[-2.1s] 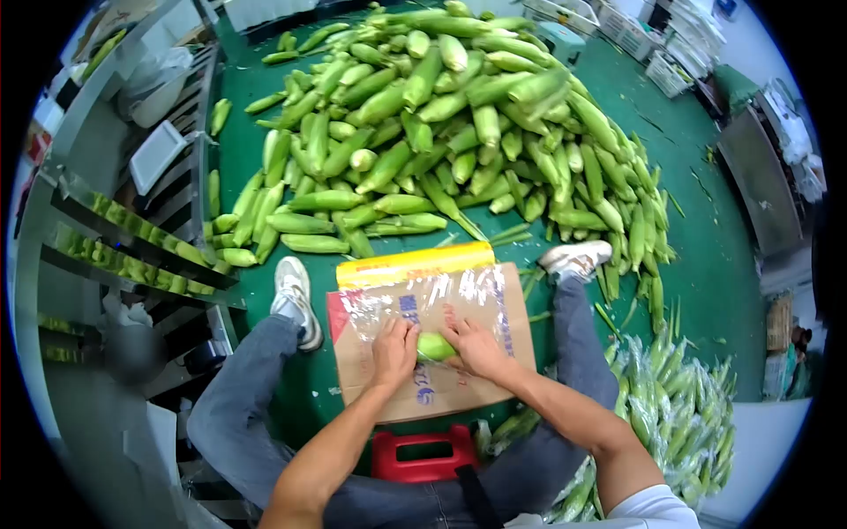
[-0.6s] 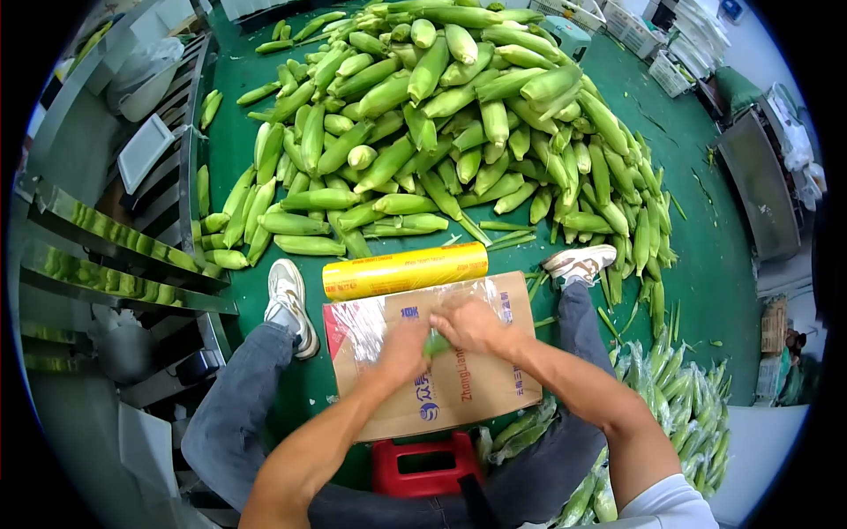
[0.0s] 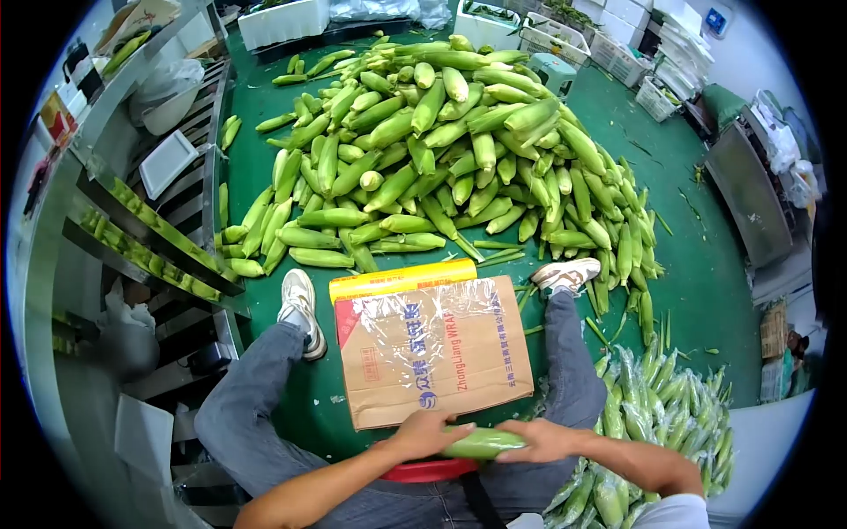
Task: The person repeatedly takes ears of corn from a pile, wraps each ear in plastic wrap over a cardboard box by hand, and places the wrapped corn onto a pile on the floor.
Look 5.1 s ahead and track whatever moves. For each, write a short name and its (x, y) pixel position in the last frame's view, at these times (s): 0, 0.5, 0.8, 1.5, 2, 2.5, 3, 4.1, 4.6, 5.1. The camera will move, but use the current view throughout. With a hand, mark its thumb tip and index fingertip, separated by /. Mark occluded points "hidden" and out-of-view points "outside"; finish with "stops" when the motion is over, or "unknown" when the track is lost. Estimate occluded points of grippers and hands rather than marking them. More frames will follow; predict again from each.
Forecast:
green ear of corn: hidden hidden hidden (538, 182) (446, 329) (453, 355) (446, 363) (464, 386) (486, 427) hidden
left hand: (472, 432)/(465, 428) (418, 368)/(416, 361) (400, 373)/(397, 371) (388, 411)/(389, 410) (383, 415)/(388, 409) (429, 373)/(425, 349) (410, 382)/(415, 356) (441, 401)/(444, 383) (464, 429)/(463, 410) (388, 334)/(383, 329)
right hand: (506, 458)/(500, 432) (635, 455)/(650, 447) (482, 322)/(485, 311) (530, 198)/(551, 181) (485, 343)/(480, 315) (477, 364)/(486, 335) (497, 344)/(498, 348) (436, 327)/(440, 315) (509, 436)/(503, 420) (589, 386)/(608, 369)

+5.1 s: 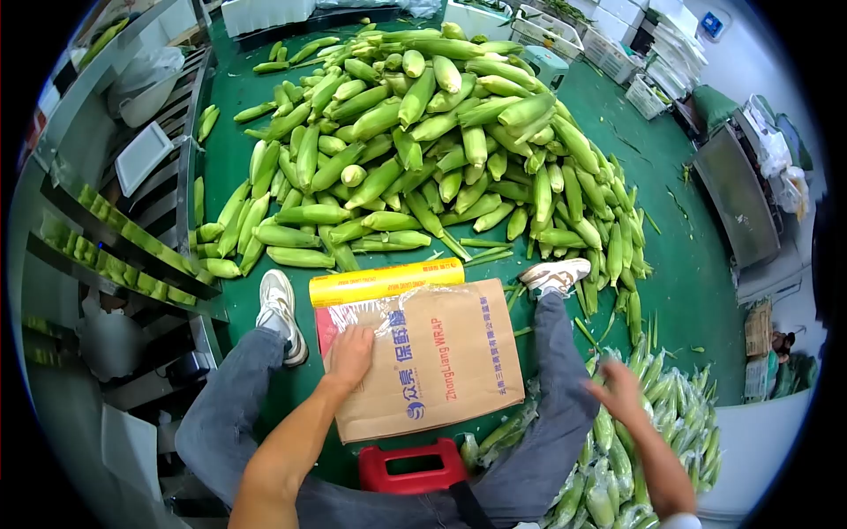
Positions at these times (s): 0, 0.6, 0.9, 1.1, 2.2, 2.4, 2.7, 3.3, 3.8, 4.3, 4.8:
green ear of corn: (541, 196) (541, 196) (541, 196) (540, 186) (449, 359) (439, 367) (431, 365) (423, 381) (454, 397) (479, 459) hidden
left hand: (373, 343)/(367, 338) (361, 426)/(366, 420) (369, 424)/(373, 421) (367, 424)/(372, 418) (409, 383)/(406, 356) (395, 387)/(398, 361) (391, 392)/(390, 364) (392, 378)/(380, 355) (430, 416)/(437, 389) (460, 448)/(458, 447) (389, 365)/(387, 359)
right hand: (583, 396)/(603, 379) (517, 388)/(516, 383) (544, 286)/(546, 285) (529, 192)/(548, 196) (472, 384)/(489, 360) (501, 381)/(506, 382) (471, 322)/(471, 326) (457, 367)/(457, 354) (425, 334)/(423, 321) (511, 458)/(503, 440) (607, 445)/(623, 429)

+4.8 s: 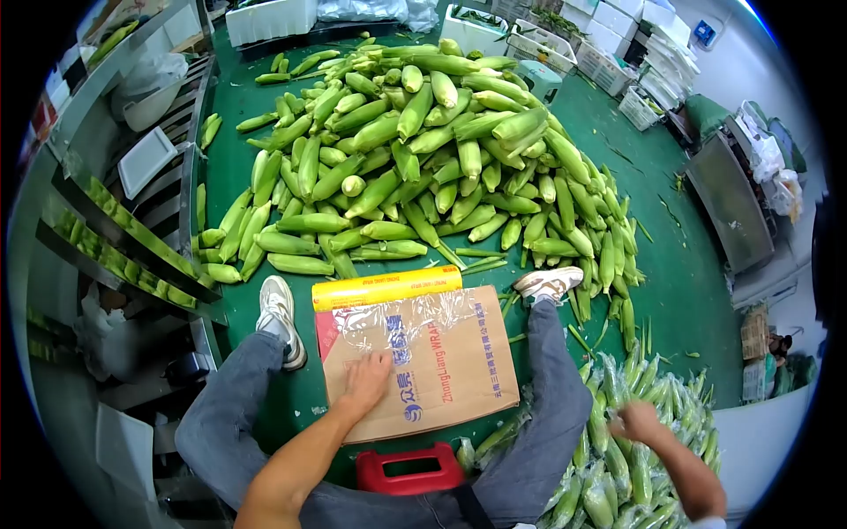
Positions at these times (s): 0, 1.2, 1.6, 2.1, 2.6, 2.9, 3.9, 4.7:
green ear of corn: (406, 161) (392, 175) (414, 373) (432, 353) (417, 364) (423, 400) (460, 503) hidden
left hand: (387, 367)/(385, 361) (369, 423)/(373, 420) (373, 405)/(371, 405) (397, 381)/(394, 352) (394, 387)/(391, 356) (407, 419)/(391, 395) (430, 506)/(447, 486) (391, 368)/(385, 364)
right hand: (602, 443)/(618, 428) (401, 184)/(397, 193) (449, 377)/(437, 350) (463, 377)/(471, 361) (448, 330)/(450, 331) (451, 412)/(454, 386) (432, 363)/(428, 347) (601, 404)/(616, 398)

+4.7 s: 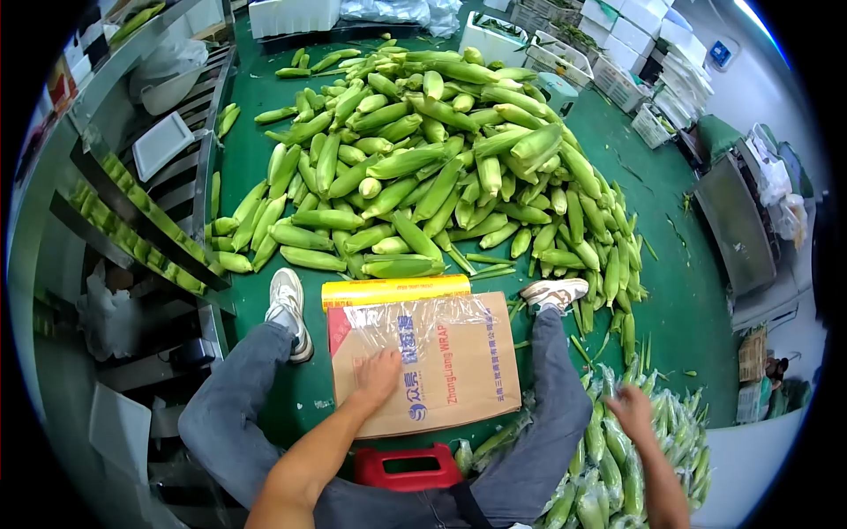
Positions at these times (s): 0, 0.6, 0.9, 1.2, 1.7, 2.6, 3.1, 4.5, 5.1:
green ear of corn: (401, 267) (401, 267) (390, 265) (422, 280) (419, 380) (423, 375) (423, 375) (435, 372) (422, 396)
left hand: (399, 366)/(394, 362) (372, 421)/(375, 418) (377, 420)/(377, 414) (378, 421)/(377, 416) (385, 414)/(380, 402) (393, 402)/(376, 371) (380, 419)/(380, 419) (397, 384)/(397, 371) (393, 389)/(385, 372)
right hand: (600, 411)/(615, 407) (513, 387)/(517, 387) (401, 275)/(404, 247) (430, 297)/(427, 268) (434, 390)/(425, 372) (456, 393)/(450, 363) (453, 387)/(439, 362) (482, 350)/(488, 352) (455, 392)/(463, 381)

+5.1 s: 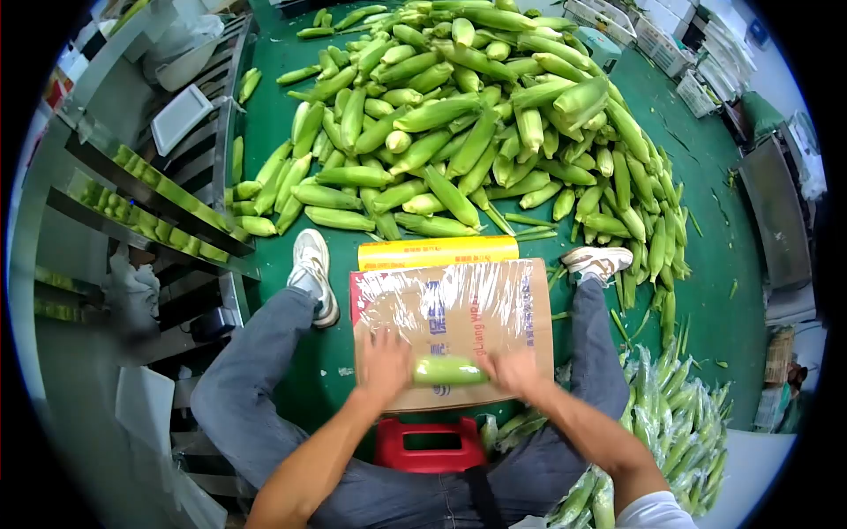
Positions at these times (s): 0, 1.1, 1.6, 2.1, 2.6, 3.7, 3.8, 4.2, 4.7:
green ear of corn: (449, 370) (530, 432) hidden hidden hidden hidden hidden hidden hidden
green ear of corn: (451, 197) (451, 197) (451, 197) (451, 197) (446, 192) (473, 336) (472, 337) (457, 337) (455, 372)
left hand: (417, 363)/(409, 344) (465, 400)/(454, 391) (415, 337)/(415, 335) (396, 390)/(394, 386) (397, 389)/(400, 385) (436, 354)/(444, 326) (435, 355)/(441, 328) (432, 355)/(436, 327) (424, 361)/(418, 344)
right hand: (484, 369)/(494, 356) (556, 458)/(559, 424) (574, 355)/(594, 341) (546, 369)/(552, 369) (453, 215)/(467, 199) (497, 369)/(516, 356) (508, 369)/(517, 366) (480, 299)/(485, 302) (481, 362)/(491, 344)

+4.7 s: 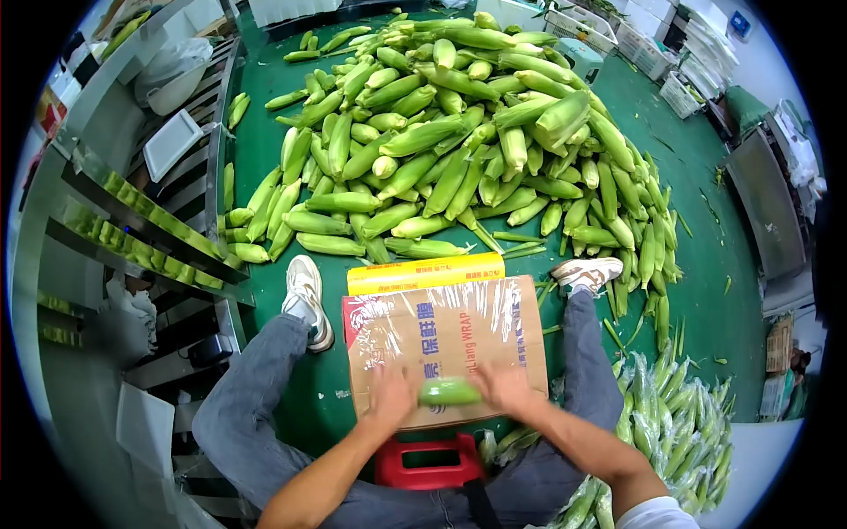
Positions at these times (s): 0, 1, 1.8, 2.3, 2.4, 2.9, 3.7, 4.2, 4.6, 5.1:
green ear of corn: (449, 391) (491, 468) hidden hidden hidden hidden hidden hidden hidden hidden
green ear of corn: (423, 247) (423, 247) (423, 247) (423, 247) (423, 247) (441, 279) (465, 354) (456, 367) (454, 405) (441, 386)
left hand: (418, 382)/(411, 365) (482, 461)/(483, 452) (403, 378)/(407, 376) (396, 415)/(401, 412) (396, 414)/(401, 411) (398, 416)/(401, 411) (423, 379)/(435, 350) (425, 390)/(437, 359) (424, 404)/(429, 396) (394, 415)/(387, 406)
right hand: (474, 380)/(483, 362) (517, 469)/(510, 443) (510, 325)/(517, 308) (526, 287)/(532, 287) (474, 251)/(483, 237) (471, 296)/(467, 266) (504, 378)/(517, 358) (489, 330)/(492, 330) (480, 410)/(484, 385) (476, 385)/(477, 367)

